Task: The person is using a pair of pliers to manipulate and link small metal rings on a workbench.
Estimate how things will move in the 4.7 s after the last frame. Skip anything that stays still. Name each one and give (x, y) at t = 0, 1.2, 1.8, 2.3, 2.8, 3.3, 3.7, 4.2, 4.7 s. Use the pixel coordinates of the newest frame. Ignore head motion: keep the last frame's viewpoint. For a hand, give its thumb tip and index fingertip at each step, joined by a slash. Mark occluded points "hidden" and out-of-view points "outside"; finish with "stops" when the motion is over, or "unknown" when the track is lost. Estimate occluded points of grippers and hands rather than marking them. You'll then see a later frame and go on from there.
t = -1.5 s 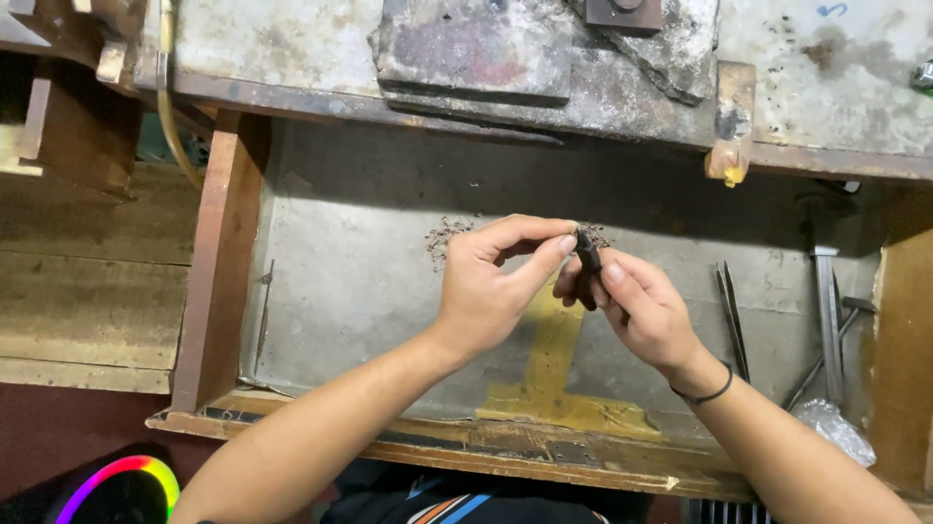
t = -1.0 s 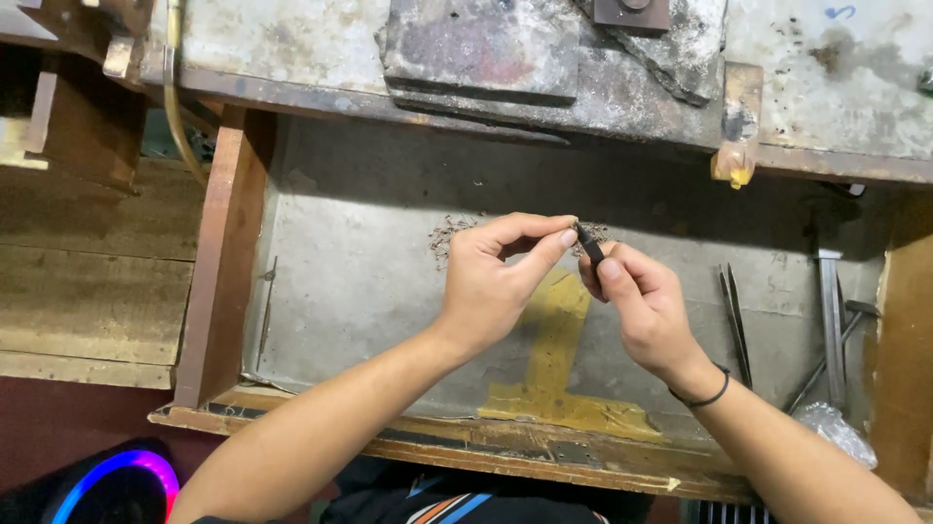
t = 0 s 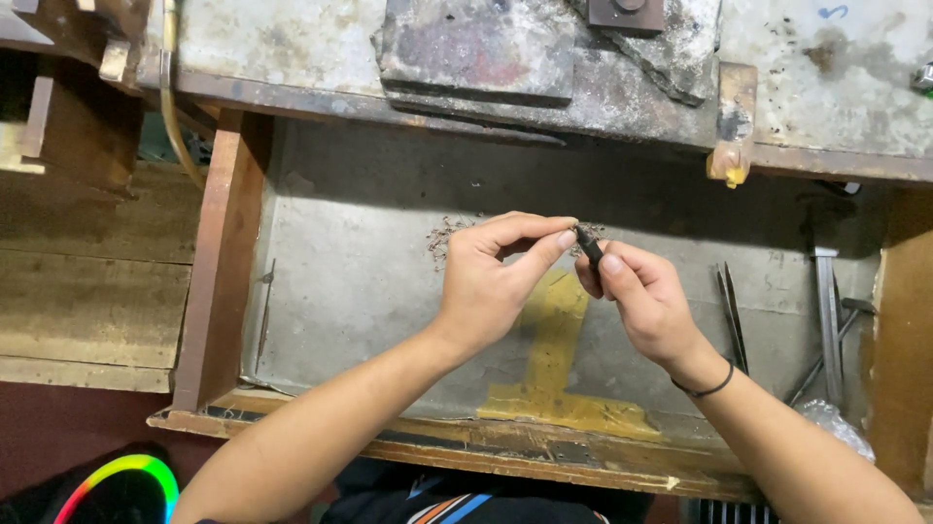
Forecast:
small dark pliers: (595, 256) (609, 283) (618, 295) (622, 302) (622, 313) (625, 315) (625, 316) (628, 317) (618, 306)
tiny metal wire link: (576, 226) (595, 254) (604, 270) (605, 281) (605, 294) stops
left hand: (569, 235)/(572, 220) (586, 254)/(595, 236) (593, 272)/(605, 254) (598, 282)/(614, 264) (602, 292)/(617, 280) (601, 294)/(618, 281) (599, 294)/(616, 284) (599, 294)/(617, 284) (601, 286)/(616, 275)
right hand: (607, 258)/(614, 303) (621, 277)/(565, 304) (629, 295)/(580, 327) (636, 299)/(600, 331) (634, 310)/(607, 347) (629, 306)/(631, 347) (630, 304)/(638, 346) (632, 302)/(649, 345) (625, 297)/(649, 321)

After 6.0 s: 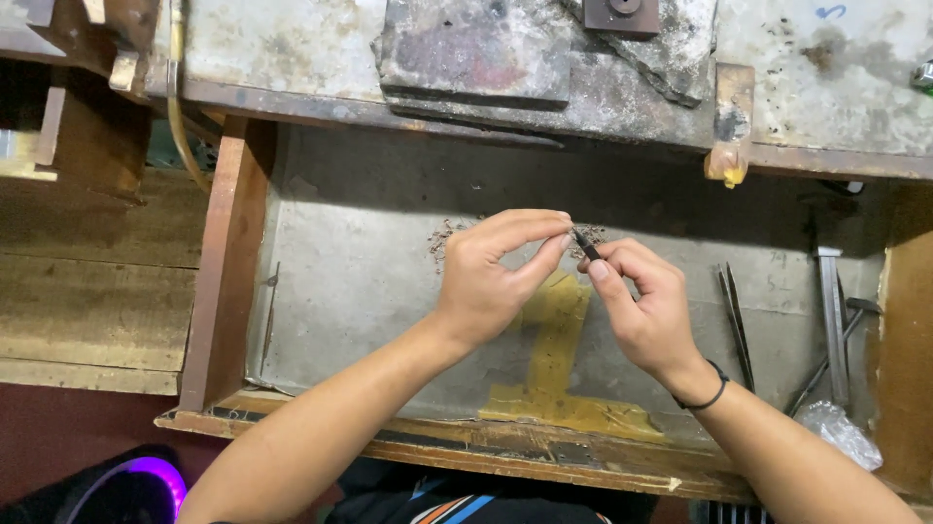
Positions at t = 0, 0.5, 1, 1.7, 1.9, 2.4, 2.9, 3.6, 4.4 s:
small dark pliers: (593, 255) (607, 247) (626, 245) (560, 366) (574, 345) (604, 300) (627, 264) (616, 253) (609, 260)
tiny metal wire link: hidden hidden hidden (508, 206) (508, 199) (517, 177) (543, 186) (579, 219) (583, 224)
left hand: (566, 236)/(573, 229) (553, 224)/(559, 196) (462, 211)/(467, 203) (490, 212)/(499, 214) (499, 200)/(512, 182) (504, 192)/(515, 180) (536, 201)/(542, 187) (570, 241)/(566, 224) (567, 246)/(567, 230)
right hand: (595, 258)/(609, 300) (604, 246)/(627, 285) (617, 256)/(644, 277) (584, 446)/(544, 388) outside outside (622, 265)/(636, 291) (613, 256)/(617, 281) (613, 255)/(626, 299)

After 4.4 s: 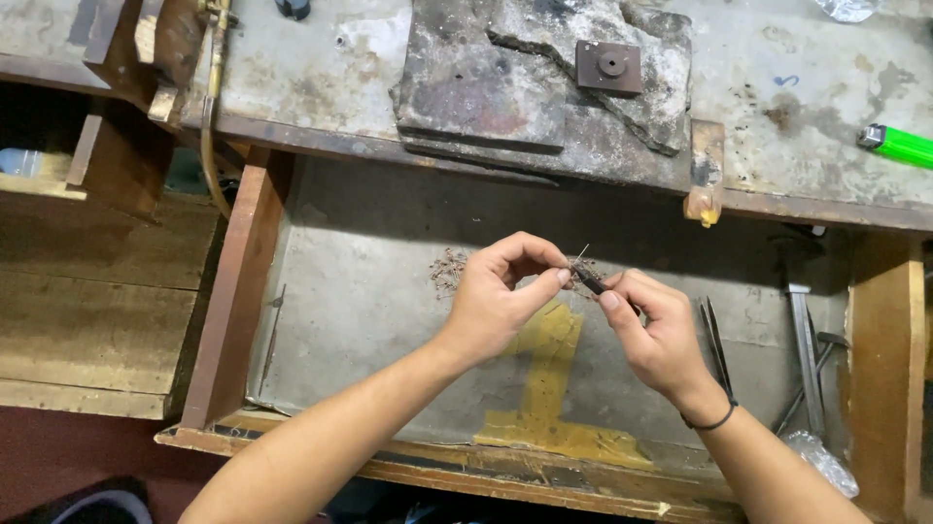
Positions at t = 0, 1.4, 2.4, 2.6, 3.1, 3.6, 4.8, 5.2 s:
small dark pliers: (602, 290) (623, 279) (615, 280) (616, 281) (617, 281) (621, 282) (605, 268) (617, 263)
tiny metal wire link: (579, 256) (576, 263) (580, 262) (580, 264) (582, 263) (582, 261) hidden (585, 285)
left hand: (565, 276)/(565, 261) (562, 274)/(563, 263) (574, 277)/(576, 251) (575, 277)/(576, 248) (577, 279)/(578, 250) (583, 286)/(580, 252) (573, 306)/(594, 248) (579, 289)/(588, 280)
right hand: (606, 285)/(618, 327) (623, 280)/(628, 308) (612, 283)/(618, 306) (613, 285)/(619, 305) (612, 283)/(621, 305) (612, 285)/(624, 304) (589, 286)/(594, 302) (599, 283)/(597, 295)

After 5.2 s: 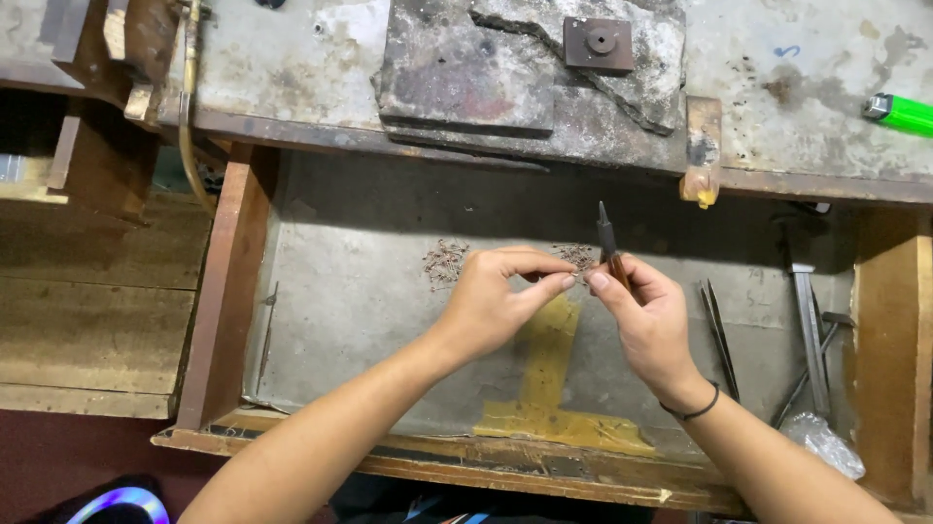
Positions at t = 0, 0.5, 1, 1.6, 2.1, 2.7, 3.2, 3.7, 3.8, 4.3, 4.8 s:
small dark pliers: (611, 250) (597, 265) (599, 281) (599, 281) (598, 282) (596, 284) (599, 279) (584, 277) (584, 276) (582, 295) (591, 301)
tiny metal wire link: (579, 274) (576, 275) (562, 252) (571, 256) (569, 255) (571, 258) (564, 256) (562, 254) (562, 257) (573, 261) (578, 265)
left hand: (572, 279)/(581, 268) (572, 275)/(578, 256) (556, 256)/(560, 240) (562, 267)/(567, 248) (559, 265)/(564, 247) (562, 268)/(566, 250) (560, 268)/(561, 252) (553, 254)/(559, 239) (557, 259)/(562, 242) (560, 264)/(566, 249) (565, 269)/(571, 249)
right hand: (593, 271)/(592, 283) (581, 285)/(579, 301) (608, 283)/(593, 314) (603, 284)/(590, 312) (599, 285)/(588, 311) (602, 288)/(587, 317) (596, 282)/(598, 310) (585, 307)/(586, 323) (595, 299)/(593, 324) (605, 297)/(602, 339) (613, 299)/(613, 345)

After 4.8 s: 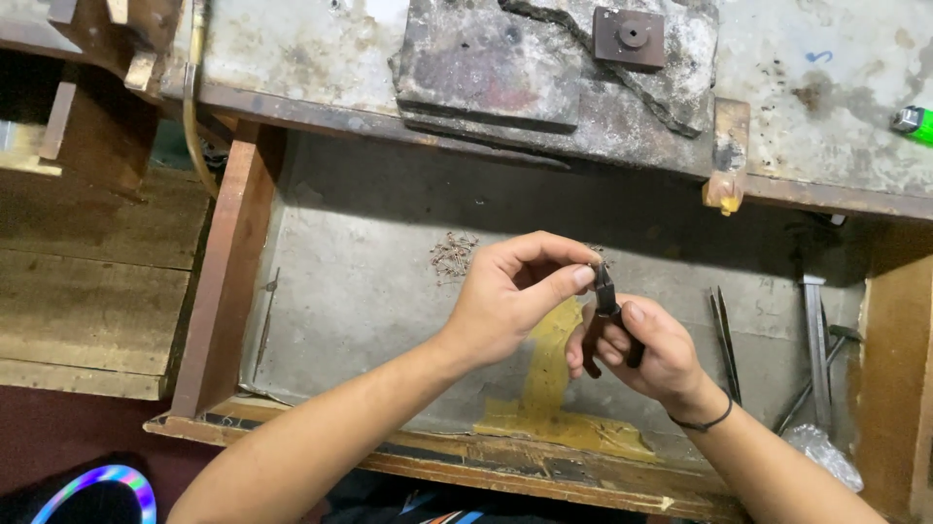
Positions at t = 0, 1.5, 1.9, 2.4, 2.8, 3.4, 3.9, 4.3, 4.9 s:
left hand: (587, 271)/(594, 250) (588, 272)/(592, 254) (593, 280)/(599, 263) (588, 280)/(593, 265) (592, 280)/(595, 263) (594, 287)/(595, 273) (595, 289)/(593, 275) (593, 286)/(595, 271) (596, 283)/(604, 264)
right hand: (630, 303)/(626, 349) (618, 297)/(612, 334) (623, 304)/(618, 338) (625, 304)/(630, 339) (622, 304)/(623, 341) (615, 302)/(619, 320) (609, 302)/(625, 321) (614, 301)/(622, 333) (625, 316)/(633, 349)

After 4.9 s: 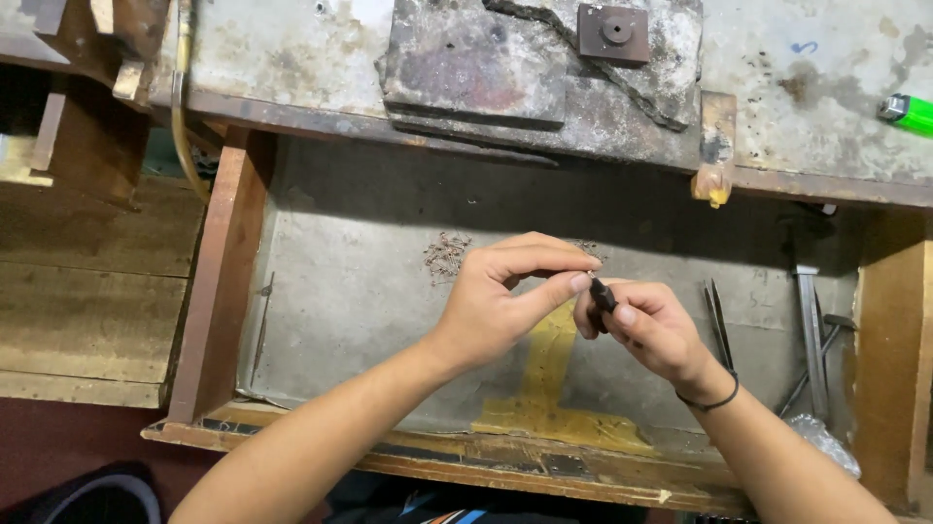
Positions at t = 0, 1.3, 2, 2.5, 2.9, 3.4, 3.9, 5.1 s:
small dark pliers: (605, 300) (617, 335) (619, 359) (620, 363) (609, 298) (600, 289) (597, 288) (593, 275)
tiny metal wire link: (592, 274) (602, 314) (603, 340) (604, 345) (591, 269) (587, 262) (580, 259) hidden
left hand: (585, 278)/(592, 258) (595, 315)/(612, 300) (598, 341)/(617, 329) (597, 347)/(617, 332) (580, 273)/(588, 257) (579, 267)/(589, 257) (575, 263)/(583, 257) (461, 229)/(468, 226)
right hand: (616, 310)/(626, 343) (638, 337)/(648, 364) (631, 352)/(652, 380) (629, 358)/(648, 385) (624, 305)/(615, 339) (612, 296)/(601, 339) (605, 292)/(603, 337) (577, 285)/(607, 311)

